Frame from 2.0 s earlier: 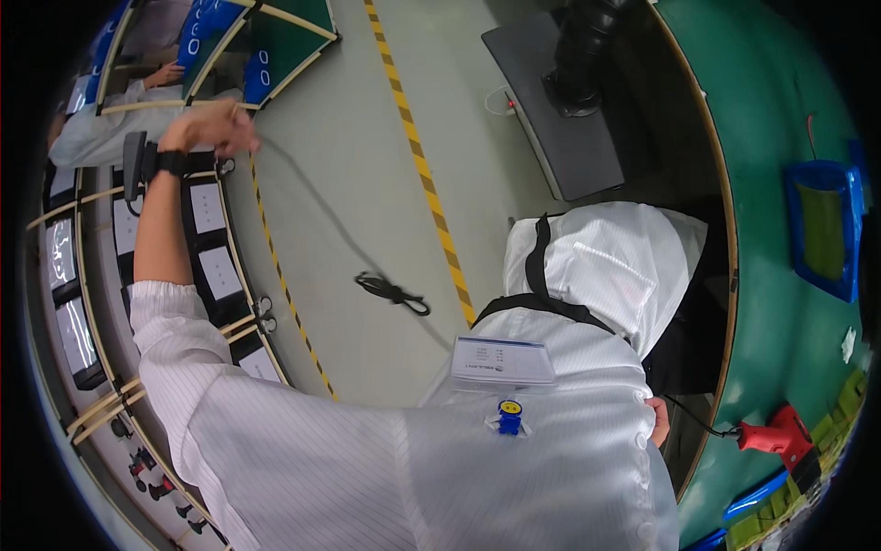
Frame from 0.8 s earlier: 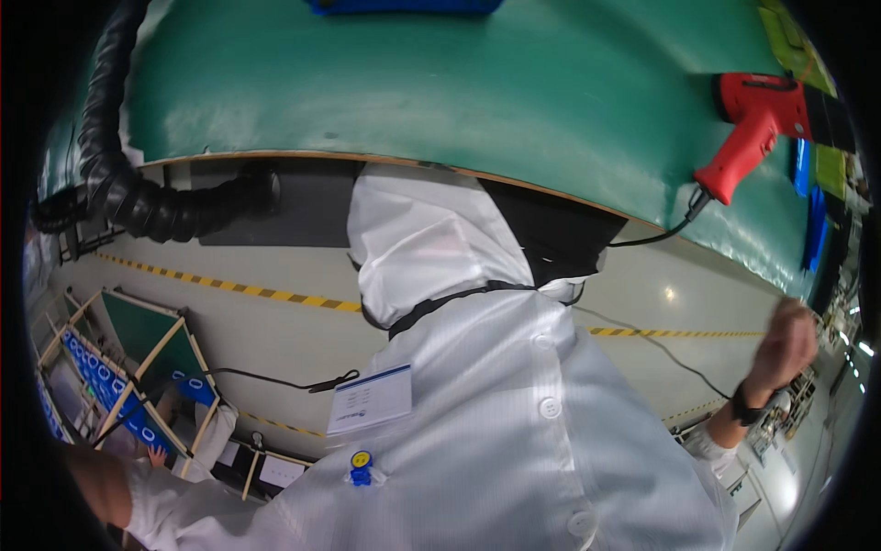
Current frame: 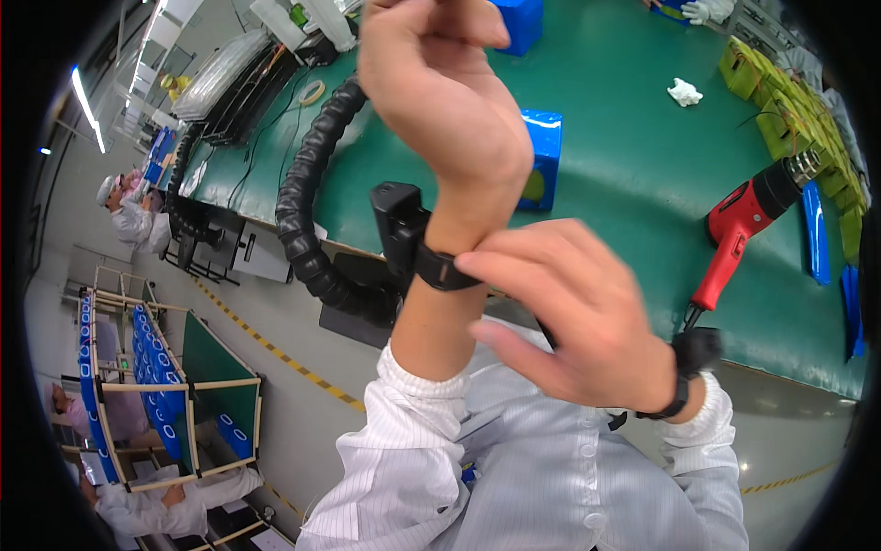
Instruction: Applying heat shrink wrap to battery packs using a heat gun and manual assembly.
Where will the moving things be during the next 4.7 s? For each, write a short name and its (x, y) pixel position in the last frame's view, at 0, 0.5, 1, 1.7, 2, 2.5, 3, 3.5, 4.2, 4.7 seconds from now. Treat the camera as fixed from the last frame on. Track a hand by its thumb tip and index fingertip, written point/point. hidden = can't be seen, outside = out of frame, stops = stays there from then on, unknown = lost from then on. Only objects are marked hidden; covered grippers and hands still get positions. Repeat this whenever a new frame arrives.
left hand: (395, 2)/outside (458, 17)/(474, 16) (632, 180)/(638, 179) (598, 235)/(602, 235) (635, 302)/(647, 309) (628, 319)/(638, 301) (689, 409)/(701, 378) (660, 365)/(659, 346) (673, 364)/(653, 368) (638, 359)/(639, 327)
right hand: (489, 321)/(488, 257) (511, 311)/(524, 290) (464, 329)/(485, 325) (472, 405)/(485, 407) (472, 402)/(480, 400) (739, 322)/(701, 324) (762, 219)/(731, 237) (678, 181)/(665, 213) (558, 212)/(577, 227) (679, 121)/(657, 158)

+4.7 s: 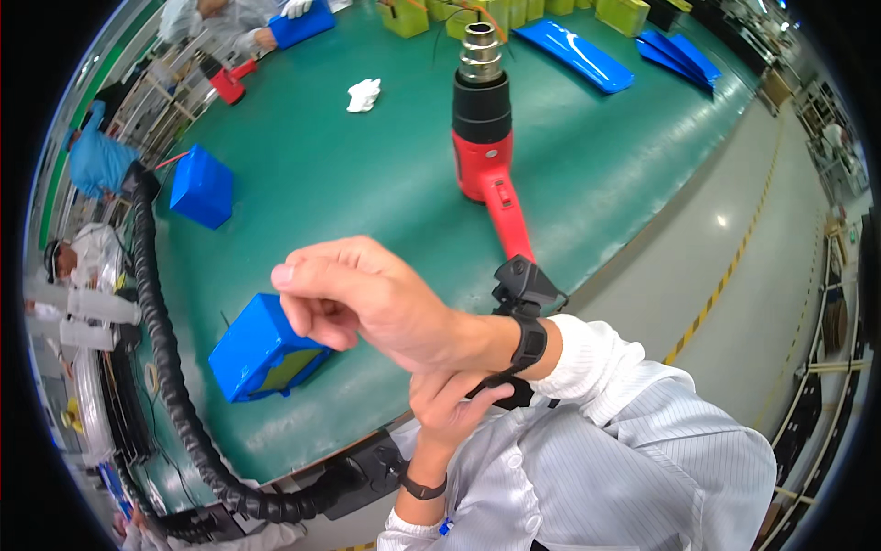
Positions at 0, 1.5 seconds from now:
left hand: (514, 391)/(489, 368) (532, 375)/(538, 337)
right hand: (283, 262)/(304, 326) (383, 322)/(406, 385)

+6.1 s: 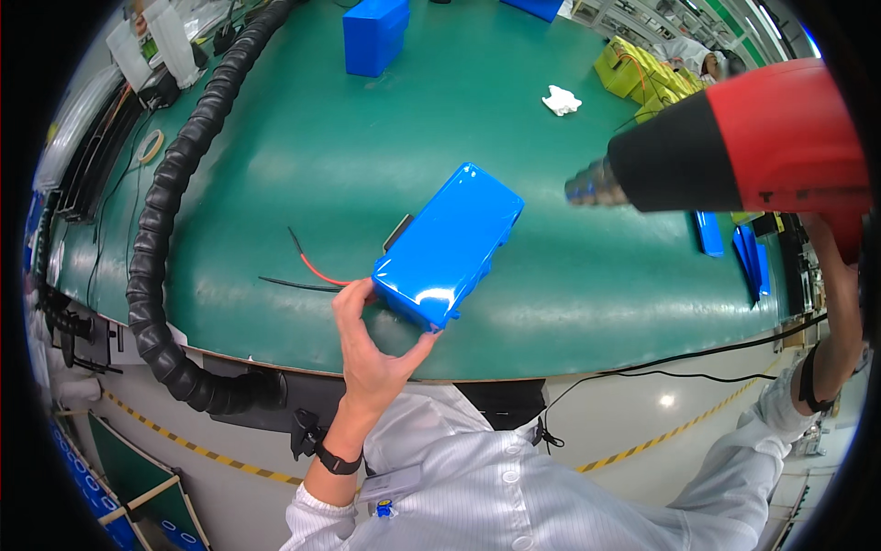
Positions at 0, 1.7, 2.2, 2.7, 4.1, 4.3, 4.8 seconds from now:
blue shrink-wrapped battery pack with yellow side and wires: (449, 245) (447, 247) (448, 247) (448, 248) (407, 214) stops
red and black heat gun: (750, 145) hidden hidden hidden (601, 344) (609, 337) (650, 292)

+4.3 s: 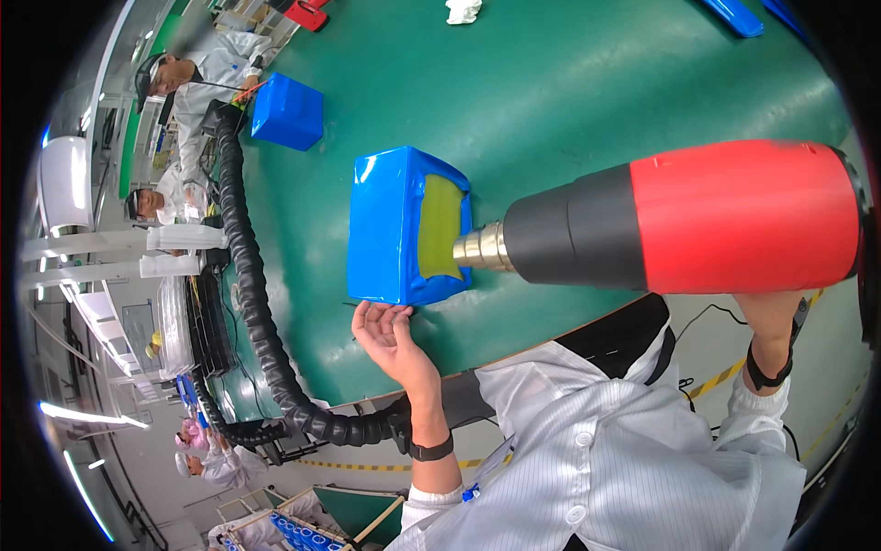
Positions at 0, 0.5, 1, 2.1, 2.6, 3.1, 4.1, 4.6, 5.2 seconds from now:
blue shrink-wrapped battery pack with yellow side and wires: (410, 226) (407, 229) (405, 233) (402, 231) (408, 229) (424, 209) (430, 194) (420, 200) (415, 196)
red and black heat gun: (681, 220) (677, 149) (671, 122) (651, 244) (668, 229) (684, 212) (727, 209) (707, 205) (701, 204)
right hand: (712, 268)/(739, 228) (717, 216)/(734, 189) (708, 186)/(725, 150) (712, 294)/(727, 257) unknown

